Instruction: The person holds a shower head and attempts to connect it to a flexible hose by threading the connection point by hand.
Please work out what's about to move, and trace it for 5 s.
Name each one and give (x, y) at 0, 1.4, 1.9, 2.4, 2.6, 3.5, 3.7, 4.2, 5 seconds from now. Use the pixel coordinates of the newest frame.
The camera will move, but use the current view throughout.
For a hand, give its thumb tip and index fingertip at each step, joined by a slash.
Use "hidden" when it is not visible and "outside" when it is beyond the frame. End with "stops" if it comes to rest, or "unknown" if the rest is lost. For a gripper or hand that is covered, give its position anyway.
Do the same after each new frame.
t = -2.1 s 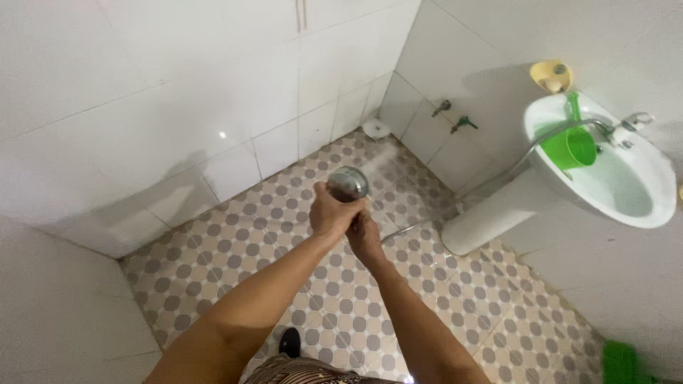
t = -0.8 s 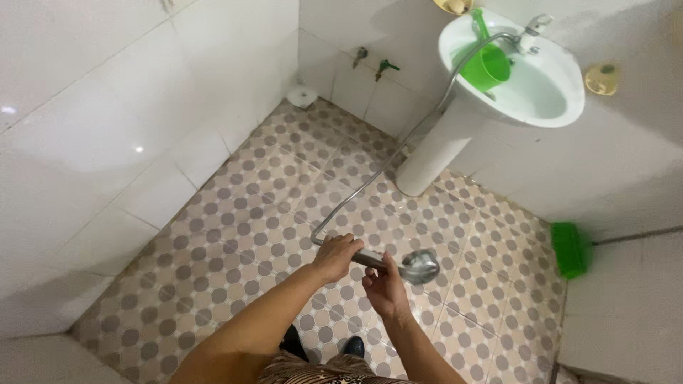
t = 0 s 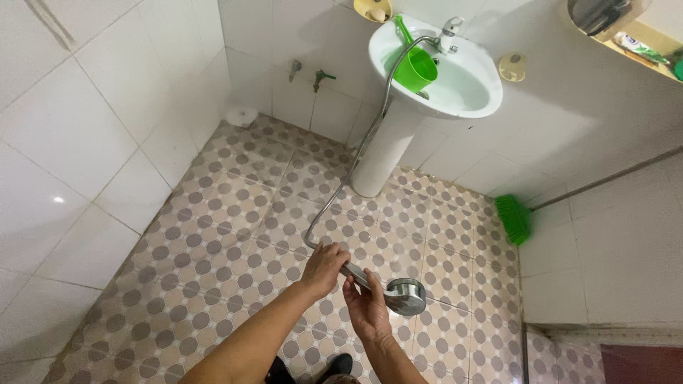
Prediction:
chrome handheld shower head with hose: (395, 295) (440, 320) (466, 332) (467, 333) (458, 332) (442, 369) outside outside outside
left hand: (334, 271)/(345, 262) (383, 279)/(397, 275) (416, 281)/(427, 280) (420, 283)/(436, 279) (421, 275)/(435, 276) (416, 302)/(432, 309) (422, 318)/(437, 326) outside outside
right hand: (371, 275)/(362, 272) (422, 295)/(413, 288) (451, 304)/(444, 297) (456, 303)/(449, 297) (450, 302)/(442, 296) (442, 337)/(432, 332) (440, 350)/(435, 348) outside outside

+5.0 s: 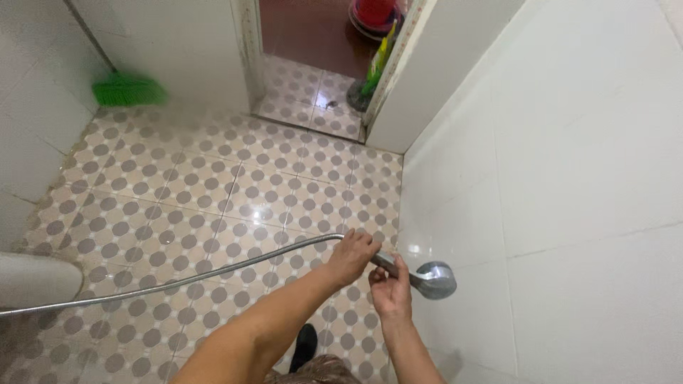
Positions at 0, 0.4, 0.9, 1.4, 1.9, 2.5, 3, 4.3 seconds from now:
chrome handheld shower head with hose: (425, 279) (440, 279) (417, 274) (345, 248) (273, 234) (307, 262) (328, 283) (236, 184)
left hand: (366, 255)/(375, 248) (383, 248)/(389, 243) (359, 256)/(367, 250) (290, 262)/(295, 251) (229, 274)/(228, 258) (254, 292)/(259, 280) (275, 302)/(282, 293) (173, 221)/(175, 208)
right hand: (398, 259)/(393, 258) (413, 252)/(406, 249) (390, 257)/(384, 255) (319, 243)/(317, 247) (250, 241)/(247, 247) (292, 260)/(283, 270) (311, 277)/(304, 287) (211, 190)/(210, 196)

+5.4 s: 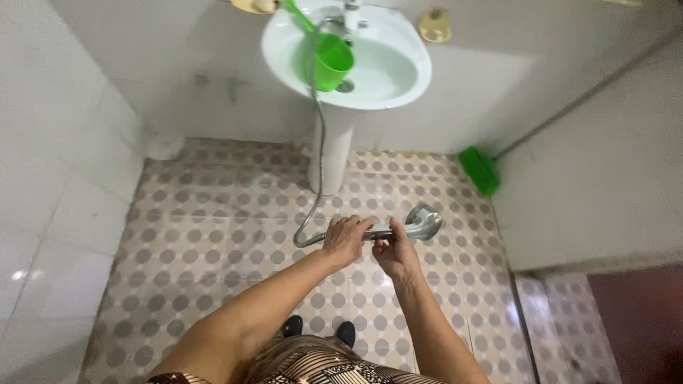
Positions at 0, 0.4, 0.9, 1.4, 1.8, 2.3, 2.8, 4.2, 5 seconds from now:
chrome handheld shower head with hose: (414, 226) (382, 214) (342, 204) (269, 197) (198, 233) (135, 302) (123, 343) (122, 250) (135, 241)
left hand: (361, 244)/(372, 224) (336, 246)/(341, 227) (313, 248)/(305, 227) (263, 259)/(251, 242) (208, 238)/(204, 240) (147, 288)/(153, 289) (130, 323)/(149, 324) (136, 234)/(147, 236) (150, 225)/(158, 230)
right hand: (393, 221)/(390, 230) (361, 215)/(360, 223) (324, 212)/(324, 220) (252, 231)/(263, 232) (230, 249)/(227, 240) (197, 282)/(183, 273) (185, 289)/(170, 282) (184, 218)/(171, 209) (200, 218)/(189, 207)

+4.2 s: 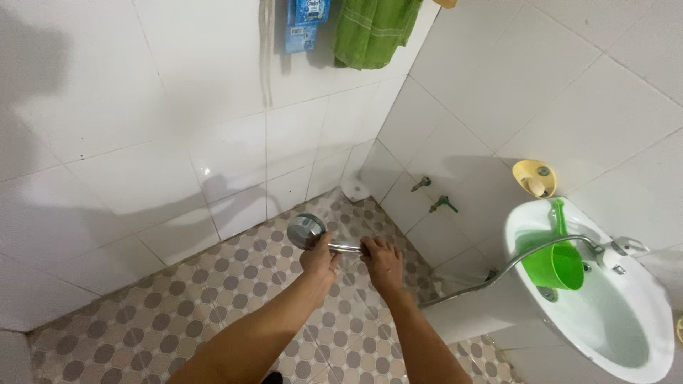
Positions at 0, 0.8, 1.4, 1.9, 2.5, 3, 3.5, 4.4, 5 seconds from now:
chrome handheld shower head with hose: (312, 234) (322, 236) (322, 238) (324, 238) (326, 240) (326, 245) (341, 251) (301, 259) (277, 254)
left hand: (328, 233)/(327, 238) (340, 237)/(335, 241) (341, 241)/(335, 243) (343, 242)/(336, 246) (345, 244)/(337, 246) (346, 250)/(338, 254) (360, 260)/(350, 259) (320, 261)/(314, 264) (295, 251)/(292, 258)
right hand: (362, 256)/(362, 243) (369, 267)/(371, 252) (368, 272)/(370, 255) (368, 274)/(371, 256) (370, 276)/(373, 262) (370, 283)/(372, 266) (379, 295)/(384, 277) (346, 290)/(348, 273) (333, 272)/(331, 255)

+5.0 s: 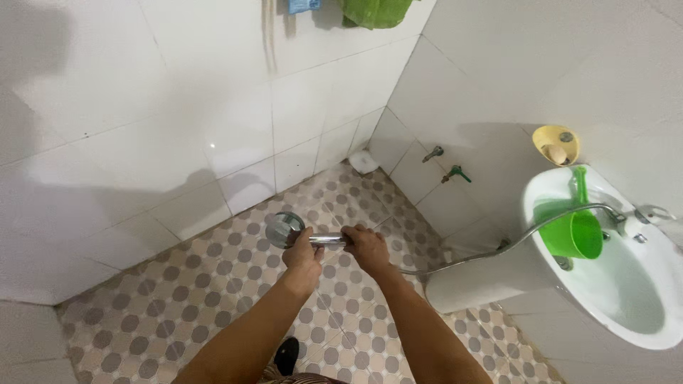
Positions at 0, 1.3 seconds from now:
chrome handheld shower head with hose: (290, 231) (348, 227)
left hand: (308, 228)/(305, 235) (368, 233)/(359, 232)
right hand: (346, 249)/(344, 232) (386, 269)/(389, 256)

